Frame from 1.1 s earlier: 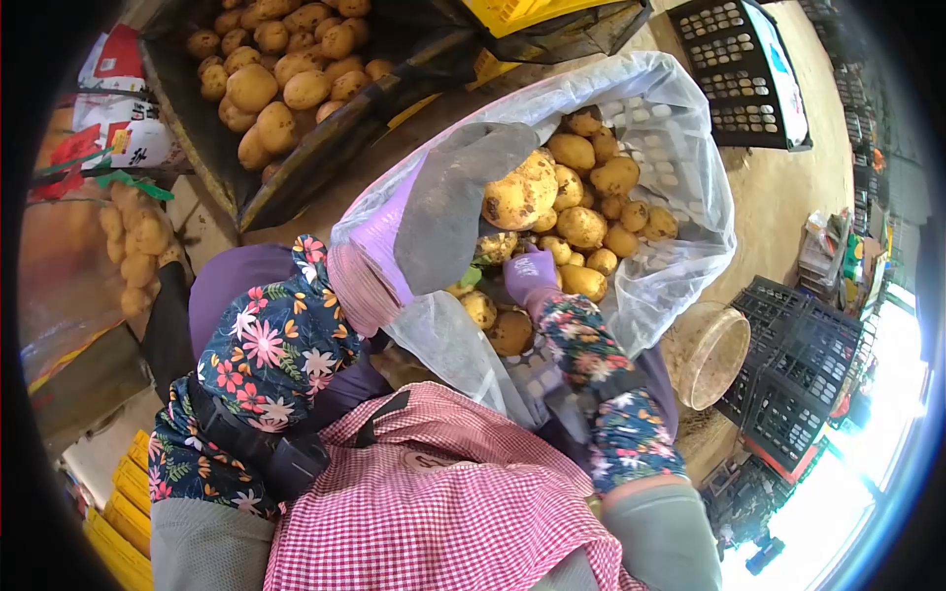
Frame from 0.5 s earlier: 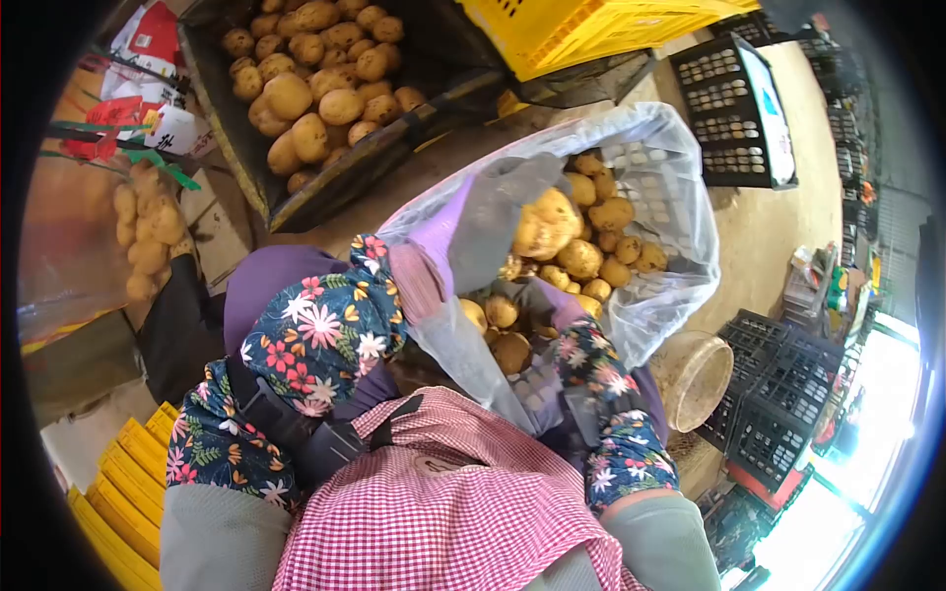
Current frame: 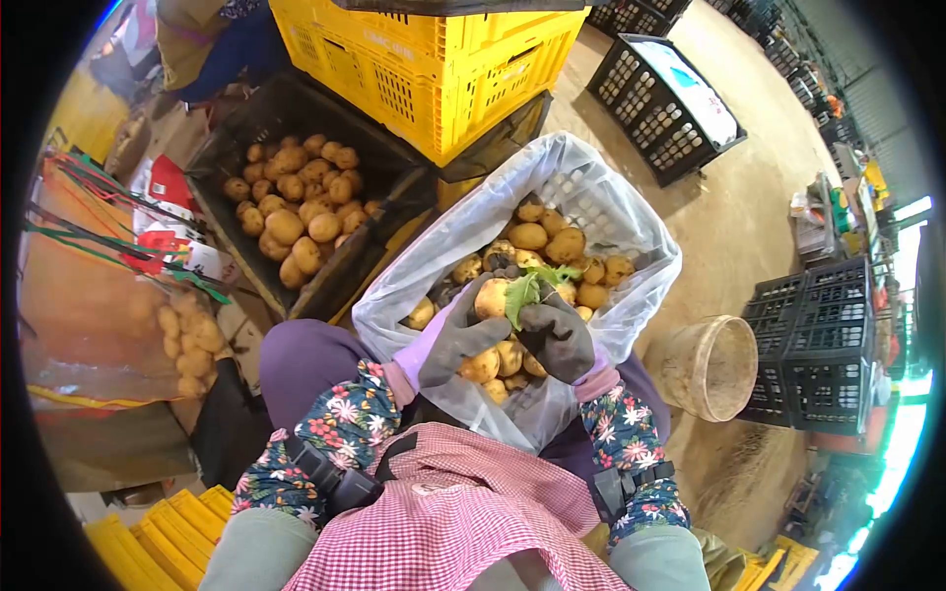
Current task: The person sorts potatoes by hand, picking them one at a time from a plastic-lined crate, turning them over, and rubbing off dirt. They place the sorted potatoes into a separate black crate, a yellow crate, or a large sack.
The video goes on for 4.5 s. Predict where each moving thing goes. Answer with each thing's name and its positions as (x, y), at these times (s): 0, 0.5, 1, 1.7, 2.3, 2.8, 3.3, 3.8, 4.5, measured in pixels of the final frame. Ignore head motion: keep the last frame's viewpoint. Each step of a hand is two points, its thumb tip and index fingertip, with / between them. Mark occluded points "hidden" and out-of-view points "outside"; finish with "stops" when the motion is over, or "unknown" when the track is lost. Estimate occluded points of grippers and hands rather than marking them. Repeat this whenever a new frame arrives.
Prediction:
large round potato with dirt patches: (495, 298) (527, 308) (523, 318) (507, 310) (505, 314) (488, 304) (498, 317) (496, 314) (505, 326)
oval yellow potato: (479, 362) (497, 354) (500, 364) (486, 370) hidden hidden hidden (475, 372) (467, 370)
left hand: (507, 328)/(499, 282) (493, 293)/(509, 294) (512, 325)/(536, 315) (516, 335)/(504, 283) (503, 348)/(493, 276) (503, 336)/(477, 270) (482, 346)/(488, 283) (510, 347)/(501, 293) (478, 293)/(518, 314)
right hand: (537, 320)/(522, 280) (529, 299)/(529, 288) (519, 316)/(523, 296) (535, 304)/(523, 279) (517, 315)/(512, 290) (521, 311)/(514, 287) (515, 328)/(513, 300) (517, 317)/(515, 296) (530, 312)/(520, 294)

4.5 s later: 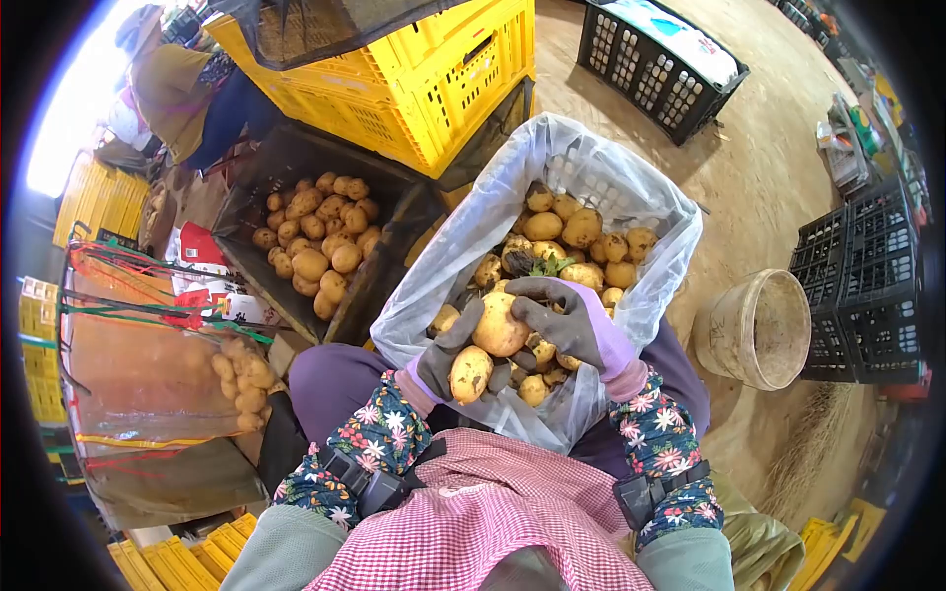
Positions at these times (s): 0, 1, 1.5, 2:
large round potato with dirt patches: (500, 325) (576, 265) hidden hidden
oval yellow potato: (470, 374) (431, 278) (163, 381) hidden
left hand: (466, 297)/(518, 310) (389, 256)/(434, 246) (156, 389)/(158, 347) unknown
right hand: (520, 307)/(512, 289) (604, 241)/(569, 234) (460, 313)/(463, 279) (427, 290)/(424, 277)

